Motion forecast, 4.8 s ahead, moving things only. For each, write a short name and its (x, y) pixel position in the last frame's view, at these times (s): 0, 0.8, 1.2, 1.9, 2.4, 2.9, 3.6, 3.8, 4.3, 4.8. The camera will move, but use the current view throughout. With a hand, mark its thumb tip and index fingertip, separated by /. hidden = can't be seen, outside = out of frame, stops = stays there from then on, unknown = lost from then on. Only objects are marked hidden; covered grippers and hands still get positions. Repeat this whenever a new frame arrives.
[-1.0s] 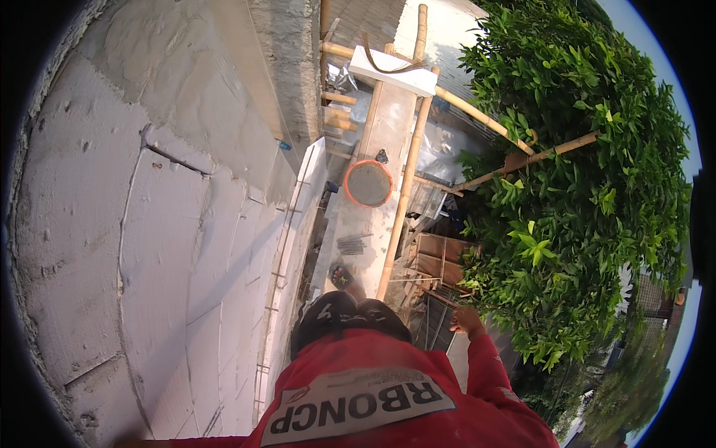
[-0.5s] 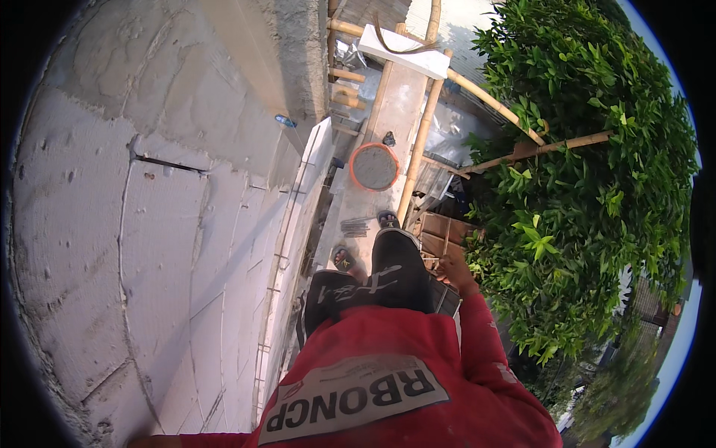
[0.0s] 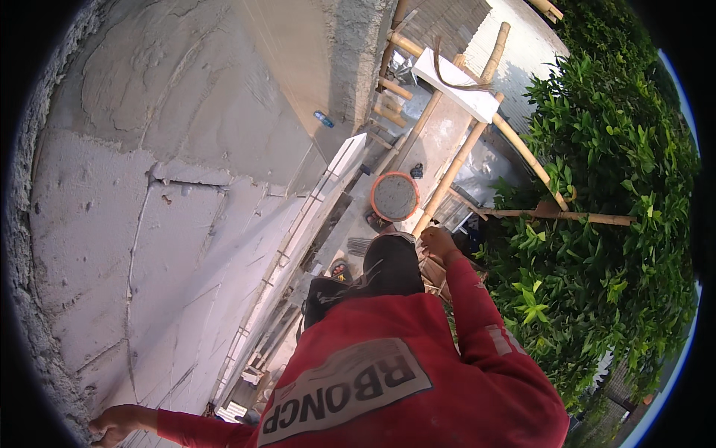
orange bucket of mortar: (394, 196) (394, 196) (394, 195) (378, 188) (388, 191) (370, 209) (310, 305) (294, 332) (287, 361) (292, 372)
right hand: (420, 234)/(418, 234) (402, 221)/(413, 224) (402, 212)/(400, 219) (364, 159)/(365, 163) (330, 189)/(333, 189) (353, 210)/(355, 210) (305, 281)/(310, 277) (282, 310)/(290, 305) (244, 369)/(233, 360) (168, 341)/(151, 347)

